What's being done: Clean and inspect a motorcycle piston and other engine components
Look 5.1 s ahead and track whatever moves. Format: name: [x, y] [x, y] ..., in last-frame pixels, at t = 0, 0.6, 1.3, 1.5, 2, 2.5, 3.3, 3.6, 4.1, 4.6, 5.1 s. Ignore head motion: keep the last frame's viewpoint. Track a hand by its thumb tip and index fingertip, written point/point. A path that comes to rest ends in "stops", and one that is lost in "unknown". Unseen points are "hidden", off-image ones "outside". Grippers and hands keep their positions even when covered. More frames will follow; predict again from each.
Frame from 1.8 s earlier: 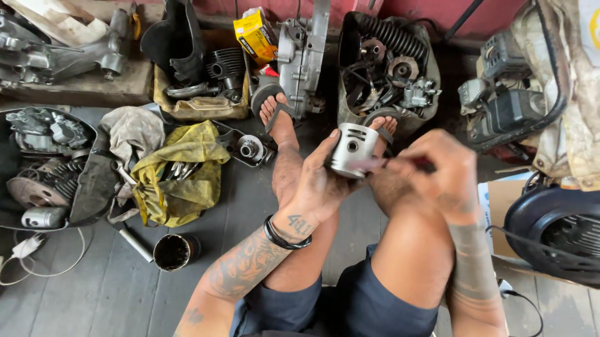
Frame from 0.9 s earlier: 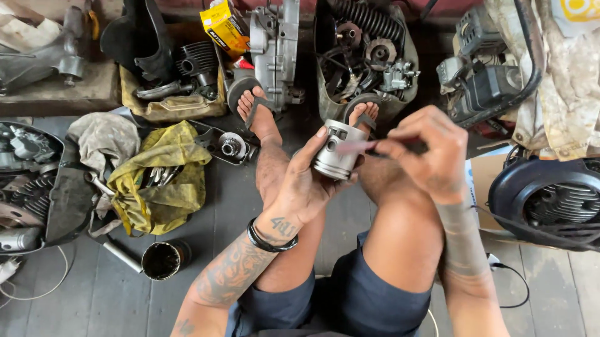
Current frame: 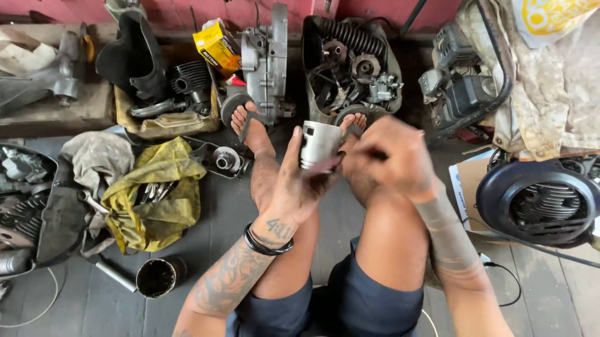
red toothbrush: [352, 157] [367, 129] [363, 136] [367, 130] [362, 142] [352, 156] [349, 168] [358, 151] [347, 165] [346, 163] [340, 175]
left hand: [295, 127]/[327, 139] [300, 121]/[331, 133] [297, 120]/[335, 130] [298, 120]/[334, 130] [297, 121]/[328, 132] [290, 121]/[325, 131] [293, 121]/[327, 131] [299, 129]/[337, 132] [292, 123]/[319, 138] [288, 125]/[315, 138] [291, 129]/[319, 143]
right hand: [344, 154]/[357, 149] [355, 140]/[365, 139] [353, 144]/[364, 142] [357, 141]/[366, 138] [362, 135]/[370, 133] [349, 154]/[364, 148] [352, 154]/[363, 149] [360, 147]/[371, 143] [348, 153]/[359, 151] [350, 152]/[359, 147] [344, 161]/[355, 154]

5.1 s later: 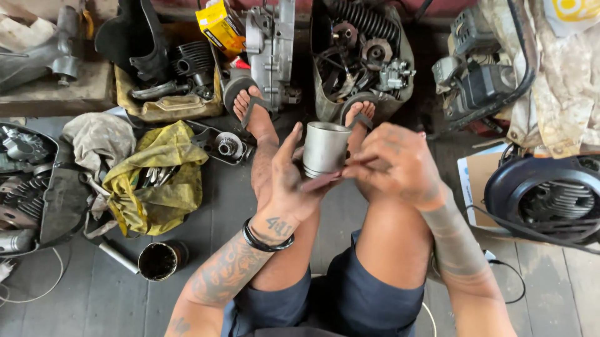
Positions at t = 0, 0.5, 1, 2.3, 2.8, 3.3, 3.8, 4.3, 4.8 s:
silver motorcycle piston: [325, 150] [328, 144] [325, 143] [327, 138] [328, 138] [328, 139] [338, 142] [332, 142] [331, 139]
red toothbrush: [347, 172] [351, 168] [350, 170] [355, 164] [355, 167] [360, 159] [358, 160] [363, 156] [358, 162]
left hand: [297, 122]/[325, 138] [303, 125]/[334, 138] [300, 123]/[329, 140] [305, 121]/[335, 129] [299, 124]/[334, 132] [306, 128]/[327, 137] [317, 128]/[331, 139] [310, 125]/[338, 138] [304, 124]/[341, 139]
right hand: [352, 158]/[363, 151] [359, 154]/[369, 148] [356, 158]/[368, 150] [364, 158]/[373, 149] [358, 158]/[370, 149] [365, 151]/[377, 144] [365, 151]/[376, 146] [369, 148]/[380, 142] [366, 156]/[377, 150]

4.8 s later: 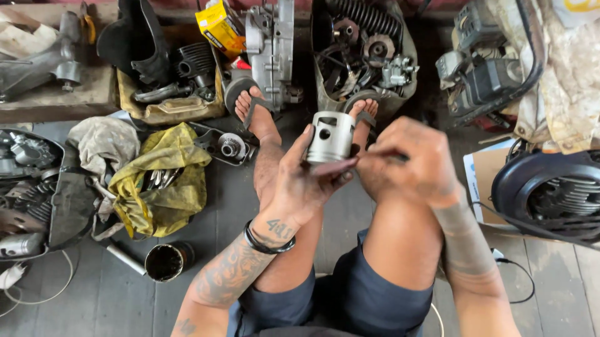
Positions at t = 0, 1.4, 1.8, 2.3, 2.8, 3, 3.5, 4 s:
silver motorcycle piston: [331, 139] [325, 139] [325, 140] [323, 139] [309, 165] [327, 217] [372, 330] [364, 304]
red toothbrush: [358, 161] [370, 140] [365, 146] [377, 144] [440, 154] [396, 217] [417, 303] [387, 277]
left hand: [304, 125]/[341, 138] [292, 115]/[330, 131] [296, 120]/[332, 137] [297, 118]/[327, 134] [283, 161]/[297, 143] [319, 233]/[309, 182] [352, 326]/[388, 315] [343, 300]/[382, 295]
right hand: [366, 154]/[377, 148] [367, 134]/[379, 129] [367, 137]/[379, 133] [367, 127]/[382, 127] [441, 162]/[447, 155] [393, 210]/[412, 215] [398, 290]/[406, 296] [391, 285]/[387, 278]

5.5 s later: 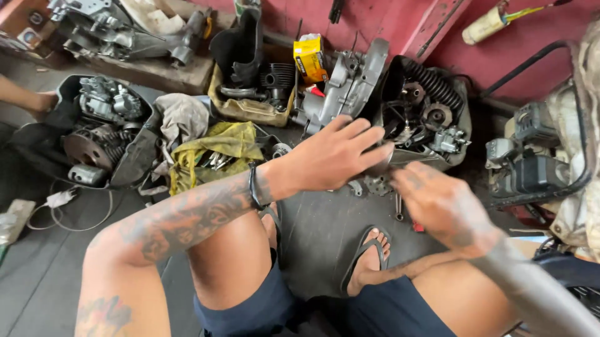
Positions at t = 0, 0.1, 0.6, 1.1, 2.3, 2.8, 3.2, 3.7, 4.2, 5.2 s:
silver motorcycle piston: [377, 157] [374, 159] [367, 158] [368, 158] [354, 151] [357, 159] [361, 161] [367, 160] [360, 155] [347, 151]
red toothbrush: [394, 170] [398, 174] [385, 171] [386, 164] [383, 159] [376, 157] [388, 166] [386, 156] [386, 166] [420, 146]
left hand: [361, 163]/[387, 143] [358, 166]/[386, 143] [355, 163]/[385, 136] [357, 176]/[380, 139] [358, 177]/[369, 134] [357, 185]/[371, 143] [362, 185]/[376, 144] [369, 186]/[378, 144] [368, 179]/[374, 142] [361, 136]/[364, 146]
right hand: [402, 188]/[400, 174] [410, 191]/[407, 179] [399, 189]/[393, 177] [391, 173]/[393, 171] [390, 166]/[388, 162] [383, 169]/[381, 161] [400, 177]/[393, 169] [392, 171]/[383, 165] [392, 169]/[384, 165] [409, 146]/[404, 152]

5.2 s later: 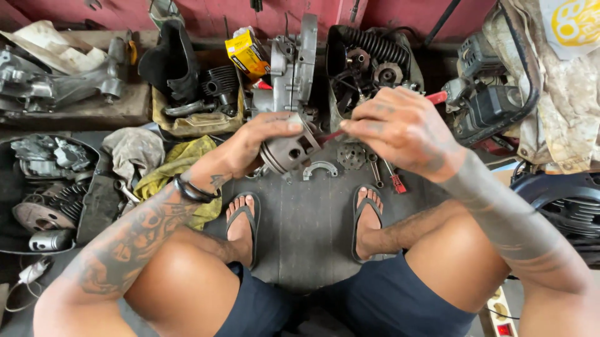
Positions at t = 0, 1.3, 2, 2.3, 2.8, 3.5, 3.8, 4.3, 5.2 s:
silver motorcycle piston: [290, 148] [303, 159] [313, 176] [310, 180] [280, 175] [289, 184] [288, 180] [295, 186] [288, 179]
red toothbrush: [361, 125] [352, 153] [343, 176] [334, 180] [333, 183] [322, 186] [318, 180] [318, 183] [323, 175]
left hand: [297, 129]/[308, 137] [315, 184]/[319, 134] [319, 198]/[326, 154] [313, 201]/[320, 159] [294, 200]/[292, 157] [291, 195]/[303, 152] [297, 197]/[304, 153] [297, 205]/[308, 164] [305, 199]/[304, 170]
right hand: [349, 128]/[346, 136] [365, 165]/[360, 155] [347, 184]/[345, 177] [333, 190]/[327, 184] [343, 192]/[320, 183] [341, 193]/[318, 186] [344, 196]/[324, 181] [343, 198]/[320, 185] [342, 185]/[327, 174]

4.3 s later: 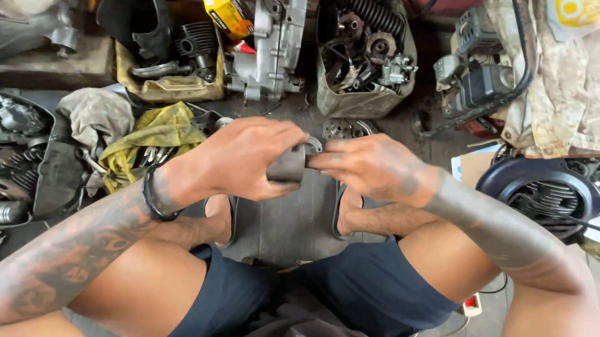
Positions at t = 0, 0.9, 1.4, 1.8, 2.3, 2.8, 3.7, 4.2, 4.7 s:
silver motorcycle piston: [287, 163] [279, 155] [268, 145] [283, 160] [292, 155] [272, 154] [284, 171] [275, 167] [268, 166]
red toothbrush: [311, 161] [317, 152] [326, 148] [312, 167] [325, 148] [344, 141] [315, 162] [317, 156] [323, 158]
left hand: [288, 184]/[301, 140] [298, 177]/[296, 147] [292, 179]/[293, 133] [297, 177]/[297, 143] [304, 182]/[305, 139] [286, 131]/[299, 141] [291, 193]/[310, 123] [282, 190]/[309, 124] [280, 191]/[305, 102]
right hand: [337, 177]/[314, 162] [337, 163]/[322, 151] [333, 155]/[330, 155] [331, 167]/[315, 164] [341, 160]/[327, 153] [343, 155]/[339, 148] [331, 175]/[320, 164] [330, 165]/[323, 155] [335, 169]/[329, 161]

